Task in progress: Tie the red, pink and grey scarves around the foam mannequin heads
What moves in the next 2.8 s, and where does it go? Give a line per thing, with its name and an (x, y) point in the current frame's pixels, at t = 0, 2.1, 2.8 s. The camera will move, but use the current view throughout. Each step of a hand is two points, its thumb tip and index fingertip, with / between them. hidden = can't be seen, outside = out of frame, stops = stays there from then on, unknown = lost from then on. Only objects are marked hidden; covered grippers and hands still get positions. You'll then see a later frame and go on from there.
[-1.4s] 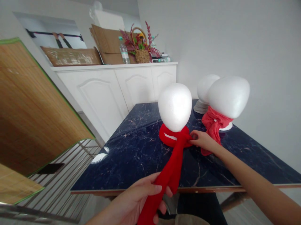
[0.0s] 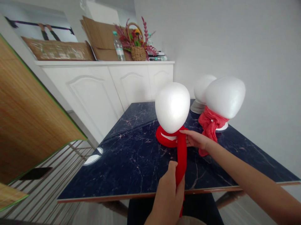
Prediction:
white foam mannequin head: (173, 111) (236, 92) (258, 122)
red scarf: (180, 145) (233, 163) (259, 159)
left hand: (181, 173)/(183, 174) (224, 137)/(213, 116) (253, 153)/(237, 128)
right hand: (179, 132)/(176, 138) (244, 142)/(231, 125) (273, 151)/(255, 136)

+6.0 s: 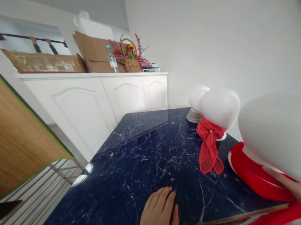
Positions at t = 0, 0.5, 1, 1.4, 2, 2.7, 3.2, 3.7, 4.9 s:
white foam mannequin head: (249, 130) (218, 120) (160, 118) (164, 123) stops
red scarf: (229, 177) (199, 185) (183, 166) (184, 166) (187, 171) (184, 175) (182, 170) (179, 169) (162, 147)
left hand: (171, 204)/(175, 193) (165, 191)/(160, 167) (163, 148)/(157, 134) (165, 151)/(159, 138) (176, 161)/(179, 149) (168, 160)/(170, 159) (168, 159)/(169, 156) (164, 165)/(168, 164) (125, 150)/(129, 152)

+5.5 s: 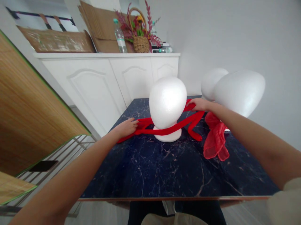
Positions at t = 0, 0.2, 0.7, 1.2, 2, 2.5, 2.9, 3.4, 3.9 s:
white foam mannequin head: (167, 108) (167, 108) (167, 108) (171, 107) (134, 88) (132, 93) stops
red scarf: (167, 131) (168, 132) (194, 99) (191, 121) (177, 129) (178, 129) (178, 130) (176, 129) (168, 134)
left hand: (134, 129)/(134, 134) (127, 128)/(127, 133) (132, 126)/(137, 126) (177, 130)/(165, 114) (140, 104)/(134, 97) (139, 106)/(134, 101) (133, 110)/(128, 105) (161, 124)/(165, 133) (158, 97)/(161, 97)
right hand: (191, 109)/(187, 107) (200, 102)/(192, 103) (201, 98)/(194, 95) (194, 116)/(191, 114) (188, 149)/(179, 142) (188, 149)/(177, 142) (186, 147)/(178, 141) (176, 132)/(170, 126) (168, 140)/(163, 142)

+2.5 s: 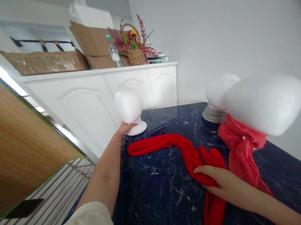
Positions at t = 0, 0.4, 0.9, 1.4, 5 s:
red scarf: (189, 153) (190, 156) (188, 157) (177, 164) hidden
left hand: (138, 124)/(133, 118) (132, 130)/(126, 123) (168, 153)/(175, 166) (162, 120)/(166, 122) unknown
right hand: (209, 186)/(192, 174) (207, 184)/(193, 173) (193, 173)/(182, 160) (192, 214)/(180, 211) (158, 151)/(153, 144)

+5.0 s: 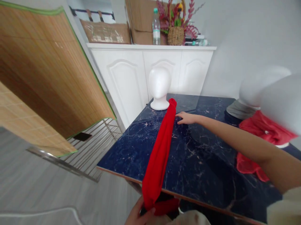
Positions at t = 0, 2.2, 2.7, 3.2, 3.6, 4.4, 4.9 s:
white foam mannequin head: (282, 108) (272, 108) (220, 107) stops
pink sheer scarf: (261, 134) (241, 150) (196, 153) (193, 153) (196, 141) (194, 132) (194, 134)
right hand: (178, 124)/(174, 119) (262, 129)/(257, 122) (217, 132)/(225, 120) (221, 134)/(222, 133) (225, 132)/(226, 130) (220, 130)/(222, 130) (233, 133)/(227, 127)

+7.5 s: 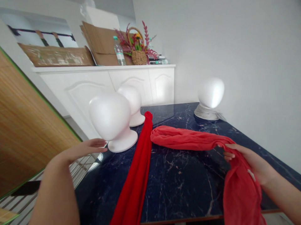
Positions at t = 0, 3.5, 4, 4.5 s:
pink sheer scarf: (212, 141) (136, 143) stops
white foam mannequin head: (211, 95) (210, 94) (227, 79) hidden
right hand: (224, 146)/(227, 148) (203, 108)/(207, 100) (209, 102)/(215, 92) unknown

